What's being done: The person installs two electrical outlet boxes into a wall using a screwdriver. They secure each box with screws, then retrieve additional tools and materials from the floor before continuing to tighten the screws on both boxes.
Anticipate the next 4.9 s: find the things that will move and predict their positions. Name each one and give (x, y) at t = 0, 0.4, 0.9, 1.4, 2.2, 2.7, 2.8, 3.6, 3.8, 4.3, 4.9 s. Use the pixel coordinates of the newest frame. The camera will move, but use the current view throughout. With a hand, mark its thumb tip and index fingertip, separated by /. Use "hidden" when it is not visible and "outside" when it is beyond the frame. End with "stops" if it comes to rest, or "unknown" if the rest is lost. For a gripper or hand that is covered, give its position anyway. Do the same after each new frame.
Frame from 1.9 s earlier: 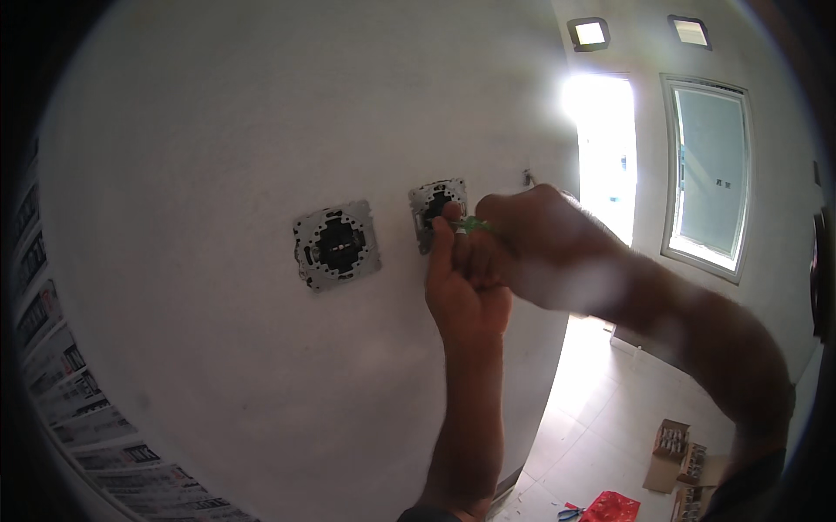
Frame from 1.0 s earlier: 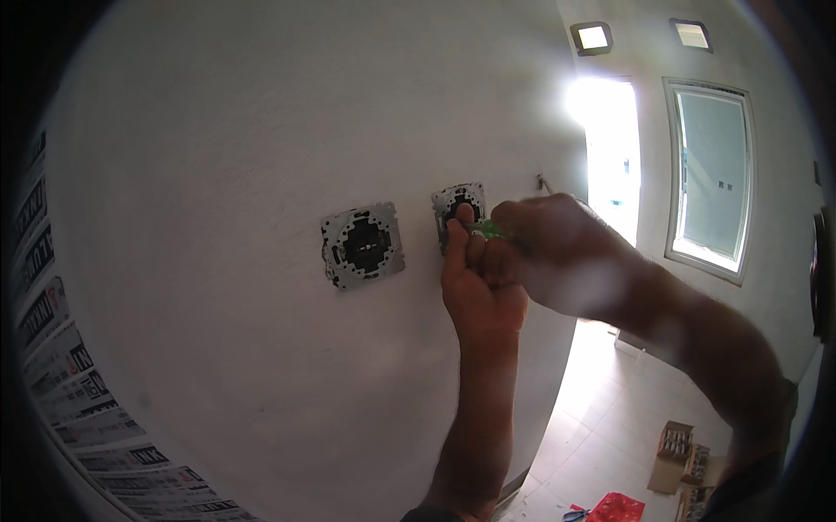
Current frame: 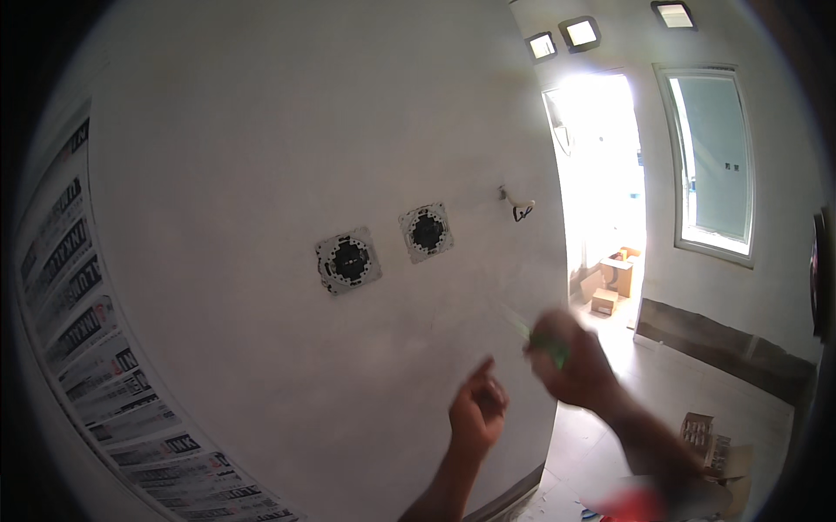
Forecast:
green-handled screwdriver: (542, 342) (509, 471) (519, 473) (508, 399) (388, 323) (371, 282) (368, 283) (367, 275) (364, 277) (368, 281) (407, 295)
left hand: (474, 376)/(483, 360) (483, 474)/(490, 456) (488, 475)/(496, 461) (353, 325)/(325, 293) (347, 299)/(322, 241) (347, 297)/(325, 238) (346, 297)/(325, 238) (343, 297)/(327, 237) (341, 297)/(327, 235) (335, 289)/(317, 235) (359, 288)/(374, 276)
right hand: (529, 353)/(536, 340) (496, 479)/(495, 469) (507, 480)/(510, 476) (490, 404)/(492, 396) (397, 322)/(401, 312) (369, 289)/(365, 280) (367, 288)/(364, 280) (368, 282)/(366, 278) (367, 287)/(364, 277) (372, 288)/(369, 275) (424, 303)/(408, 285)

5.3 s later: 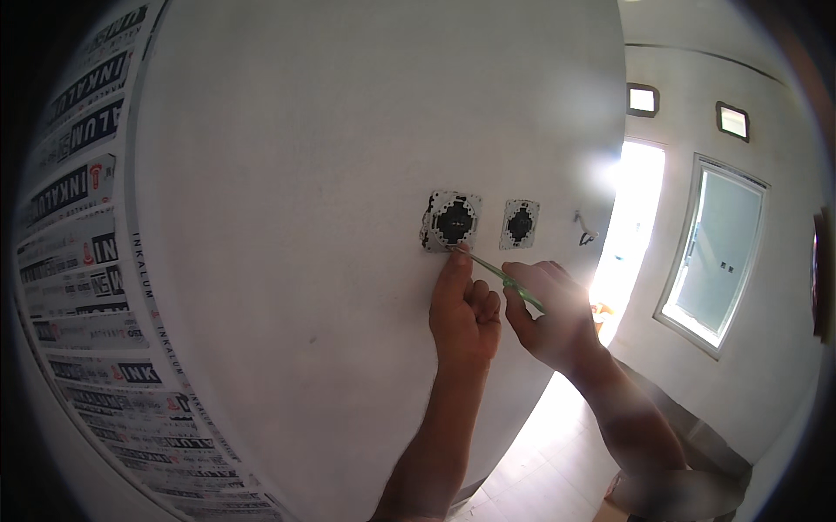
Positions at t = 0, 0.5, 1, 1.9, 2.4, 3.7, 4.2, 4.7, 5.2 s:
green-handled screwdriver: (506, 278) (504, 277) (508, 274) (499, 275) (502, 277) (499, 282) (485, 273) (550, 328) (480, 480)
left hand: (460, 257)/(466, 245) (462, 260)/(468, 246) (472, 258)/(492, 239) (466, 258)/(490, 235) (464, 259)/(488, 233) (469, 259)/(495, 237) (463, 257)/(491, 238) (479, 321)/(502, 309) (460, 461)/(464, 453)
right hand: (511, 290)/(507, 271) (510, 290)/(507, 270) (520, 303)/(519, 281) (505, 301)/(505, 276) (514, 291)/(515, 272) (500, 295)/(506, 277) (501, 296)/(499, 275) (546, 344)/(550, 327) (471, 480)/(469, 476)

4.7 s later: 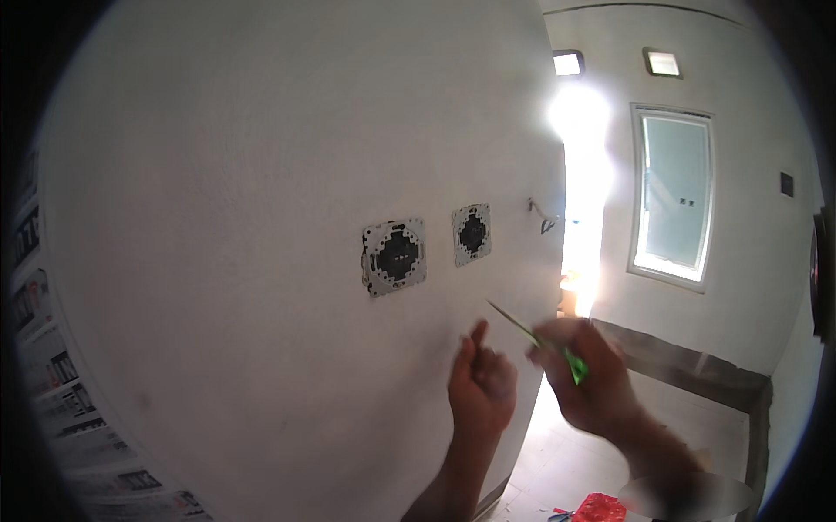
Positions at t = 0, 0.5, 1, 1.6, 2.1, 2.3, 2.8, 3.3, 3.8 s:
green-handled screwdriver: (541, 342) (507, 491) (520, 486) (498, 277) (414, 220) (413, 218) (380, 239) (457, 196) (470, 241)
left hand: (462, 345)/(483, 326) (481, 477)/(483, 468) (497, 484)/(488, 463) (380, 275)/(372, 251) (375, 249)/(378, 229) (378, 249)/(378, 229) (375, 248)/(379, 232) (381, 245)/(381, 230) (387, 240)/(391, 233)
right hand: (541, 361)/(540, 340) (498, 494)/(495, 490) (506, 491)/(503, 486) (481, 292)/(482, 290) (409, 231)/(413, 230) (408, 229)/(412, 229) (399, 246)/(408, 227) (449, 227)/(461, 221) (491, 251)/(489, 241)

